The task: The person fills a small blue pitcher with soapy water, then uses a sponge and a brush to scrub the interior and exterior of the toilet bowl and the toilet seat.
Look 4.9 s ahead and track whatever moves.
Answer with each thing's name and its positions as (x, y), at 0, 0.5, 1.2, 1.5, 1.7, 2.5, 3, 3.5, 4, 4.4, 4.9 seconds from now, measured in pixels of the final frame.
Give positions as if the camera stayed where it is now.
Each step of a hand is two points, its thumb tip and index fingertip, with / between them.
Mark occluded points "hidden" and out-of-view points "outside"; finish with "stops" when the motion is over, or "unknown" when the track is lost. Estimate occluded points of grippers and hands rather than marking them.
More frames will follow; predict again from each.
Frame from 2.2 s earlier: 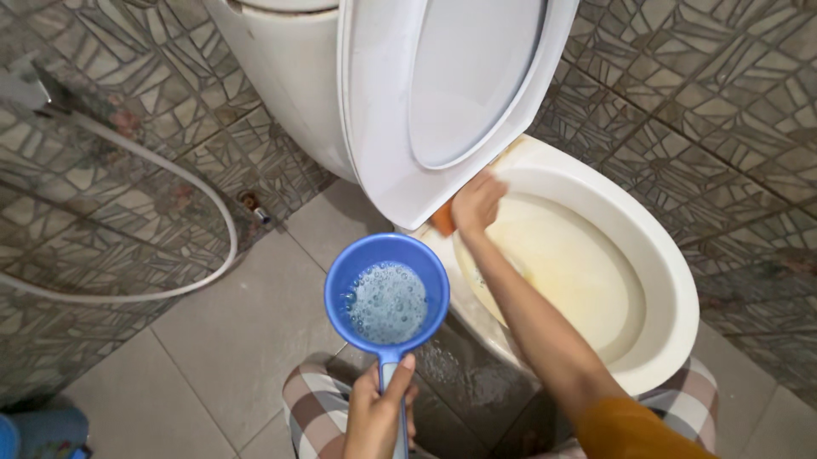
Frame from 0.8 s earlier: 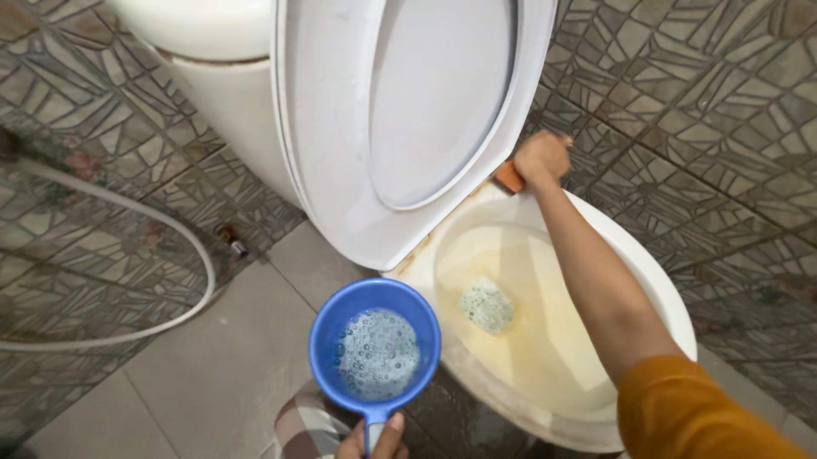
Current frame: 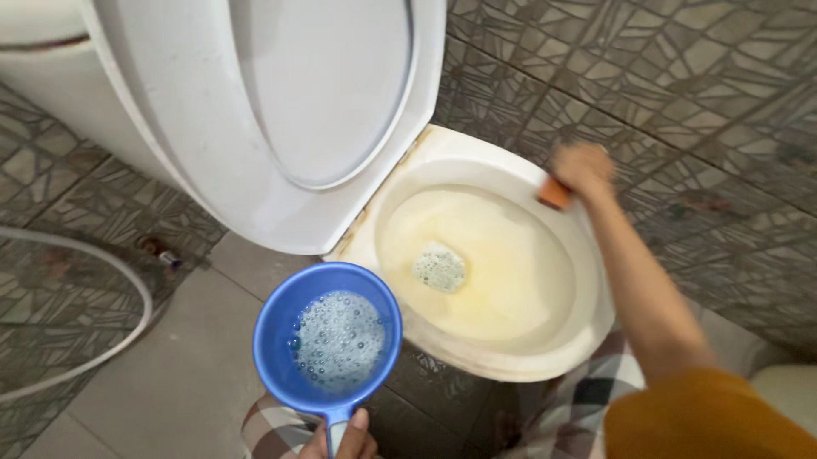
blue plastic water dipper: (328, 340) (354, 326) (557, 278) (558, 275) (549, 272) (454, 283) (394, 310) (381, 337) (354, 337) (377, 332) (428, 320)
orange-backed scrub brush: (554, 193) (583, 205) (625, 334) (620, 341) (612, 323) (663, 295) (514, 354) (470, 327) (433, 305) (448, 317) (533, 213)
left hand: (344, 428)/(352, 399) (383, 414)/(382, 403) (613, 371)/(571, 353) (615, 369)/(574, 355) (606, 370)/(564, 352) (495, 370)/(477, 375) (423, 384)/(419, 417) (412, 414)/(413, 440) (391, 409)/(395, 433) (410, 405)/(413, 428) (455, 394)/(454, 425)
right hand: (557, 151)/(567, 165) (590, 167)/(602, 180) (670, 276)/(637, 278) (657, 312)/(638, 294) (628, 315)/(622, 291) (643, 306)/(658, 291) (507, 360)/(508, 345) (441, 312)/(440, 315) (433, 315)/(434, 315) (445, 332)/(461, 337) (546, 225)/(530, 220)

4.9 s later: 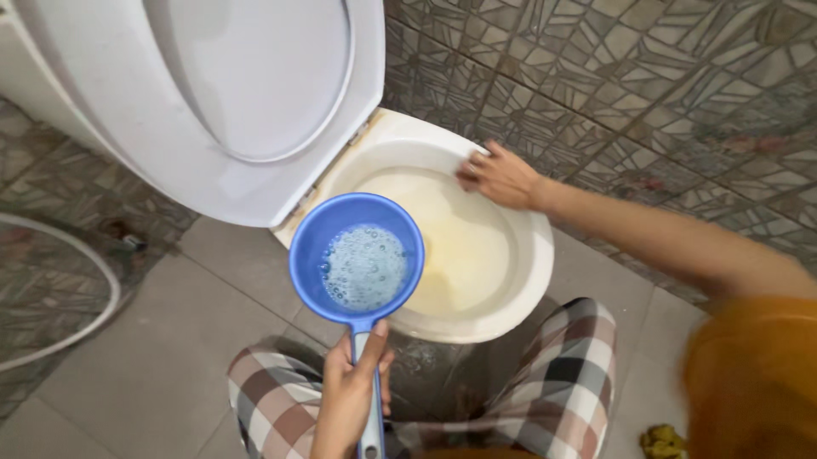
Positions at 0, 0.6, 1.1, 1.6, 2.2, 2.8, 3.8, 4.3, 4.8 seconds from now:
blue plastic water dipper: (357, 261) (328, 278) (281, 298) (274, 291) (253, 298) (234, 307) (253, 293) (250, 298) (214, 298)
orange-backed scrub brush: (467, 176) (412, 159) (400, 156) (491, 274) (336, 195) (341, 225) (457, 234) (452, 268) (226, 34)
white toilet seat ring: (223, 99) (223, 99) (223, 99) (223, 99) (223, 99) (223, 99) (223, 99) (223, 99) (215, 44)
left hand: (382, 324)/(384, 354) (363, 342)/(372, 364) (319, 359)/(331, 381) (310, 351)/(322, 378) (290, 357)/(303, 389) (277, 363)/(292, 393) (290, 352)/(301, 381) (291, 354)/(305, 364) (261, 352)/(279, 372)
right hand: (478, 187)/(465, 183) (434, 176)/(427, 174) (413, 178)/(408, 174) (492, 276)/(480, 279) (333, 198)/(338, 173) (344, 213)/(339, 206) (453, 243)/(445, 236) (450, 267)/(453, 267) (173, 75)/(206, 6)

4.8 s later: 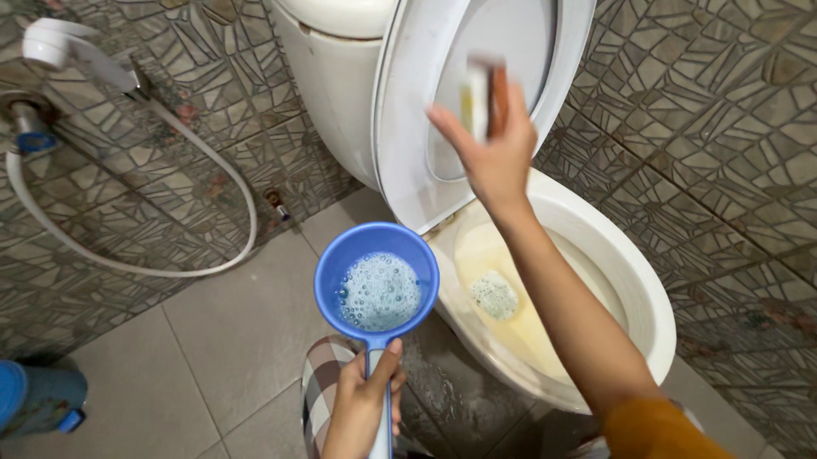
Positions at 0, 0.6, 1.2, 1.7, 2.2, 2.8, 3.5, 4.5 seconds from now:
blue plastic water dipper: (377, 284) (381, 290) (463, 291) (548, 294) (589, 302) (545, 263) (460, 258) (392, 270)
orange-backed scrub brush: (485, 99) (654, 199) (684, 441) (556, 305) (643, 323) (626, 222) (678, 280) (516, 190)
white toilet seat ring: (466, 102) (627, 165) (578, 290) (571, 282) stops
left hand: (397, 344)/(400, 368) (395, 353)/(392, 380) (461, 371)/(456, 382) (554, 367)/(537, 364) (597, 359)/(576, 368) (541, 334)/(533, 347) (462, 322)/(453, 345) (407, 330)/(408, 342)
right hand: (438, 118)/(478, 78) (567, 197)/(651, 196) (663, 417)/(703, 413) (555, 311)/(574, 294) (643, 304)/(625, 289) (624, 240)/(635, 221) (658, 269)/(680, 256) (519, 181)/(511, 184)

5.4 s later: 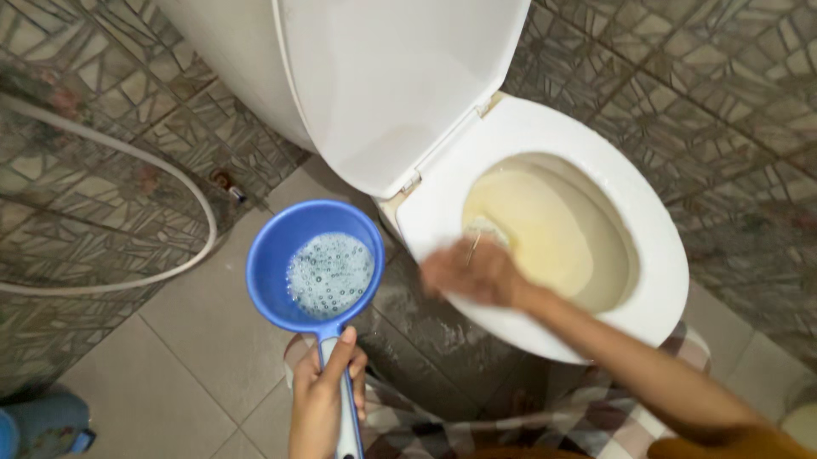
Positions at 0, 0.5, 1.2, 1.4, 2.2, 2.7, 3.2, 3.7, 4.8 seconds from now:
blue plastic water dipper: (315, 269) (326, 277) (382, 271) (382, 270) (397, 252) (398, 243) (415, 246) (392, 275) (392, 240)
orange-backed scrub brush: (438, 272) (453, 218) (546, 324) (694, 323) (698, 254) (731, 296) (717, 315) (594, 124) (472, 243)
left hand: (348, 332)/(354, 363) (356, 341)/(362, 375) (407, 339)/(405, 369) (409, 339)/(408, 374) (423, 334)/(419, 370) (418, 326)/(415, 351) (429, 324)/(427, 349) (419, 350)/(420, 372) (433, 326)/(415, 322)
right hand: (442, 256)/(436, 245) (449, 251)/(439, 233) (545, 332)/(554, 308) (664, 324)/(665, 311) (676, 272)/(684, 259) (708, 309)/(725, 296) (708, 307)/(720, 294) (580, 132)/(585, 122) (456, 205)/(444, 226)

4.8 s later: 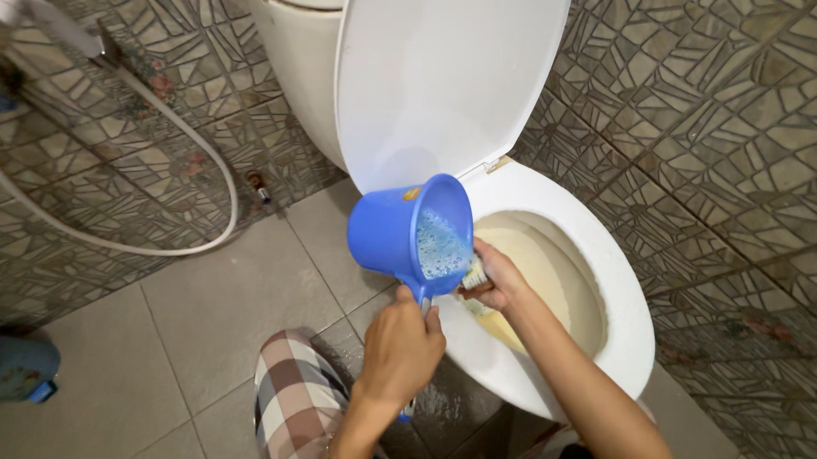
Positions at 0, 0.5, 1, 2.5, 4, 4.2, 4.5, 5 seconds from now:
blue plastic water dipper: (415, 237) (414, 207) (372, 222) outside outside stops
orange-backed scrub brush: (475, 272) (474, 16) outside outside (554, 70) (463, 117) (518, 19) (488, 69)
white toilet lid: (444, 83) (444, 83) (444, 83) (444, 83) (444, 83) (444, 83) (444, 83) (450, 105)
left hand: (434, 312)/(418, 309) (404, 305)/(401, 311) (375, 358)/(371, 328) outside outside outside/(313, 21) outside (353, 38)/(345, 24)
right hand: (468, 237)/(454, 252) (471, 40)/outside outside outside (558, 53)/(570, 60) (483, 101)/(479, 104) (497, 18)/(513, 35) (476, 53)/(488, 73)

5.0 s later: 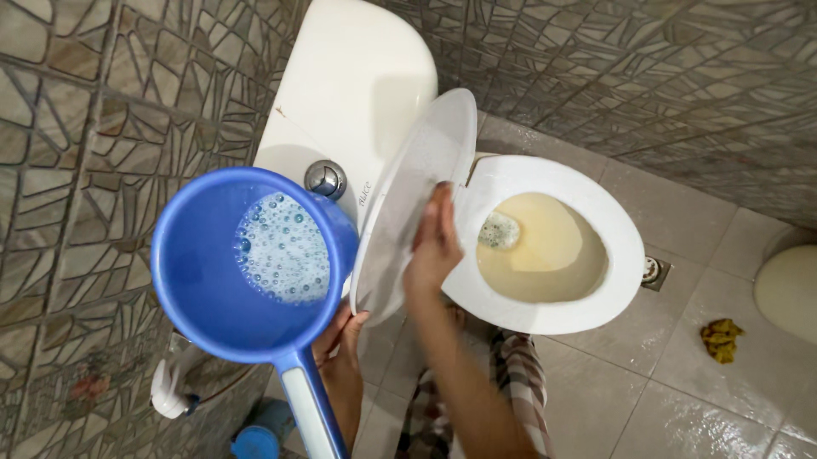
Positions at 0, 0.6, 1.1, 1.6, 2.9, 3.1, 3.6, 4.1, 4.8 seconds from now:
blue plastic water dipper: (253, 266) (253, 266) (253, 266) (253, 266) (253, 266) (236, 293) (484, 377) (611, 367) (486, 340)
orange-backed scrub brush: (433, 214) (483, 146) (467, 186) (405, 236) (714, 358) (678, 344) (650, 340) (618, 311) (594, 289)
white toilet lid: (411, 210) (422, 209) (413, 203) (413, 224) (576, 281) (551, 275) (589, 316) stops
left hand: (358, 327)/(342, 312) (364, 326)/(358, 316) (366, 329)/(356, 319) (362, 341)/(347, 330) (344, 411)/(412, 360) (249, 430)/(343, 369) outside outside/(630, 437) (524, 396)/(521, 407)
right hand: (420, 220)/(432, 206) (479, 145)/(491, 132) (465, 188)/(468, 176) (409, 271)/(413, 240) (680, 339)/(698, 345) (645, 331)/(660, 340) (655, 320)/(635, 304) (585, 357)/(592, 333) (593, 261)/(584, 277)

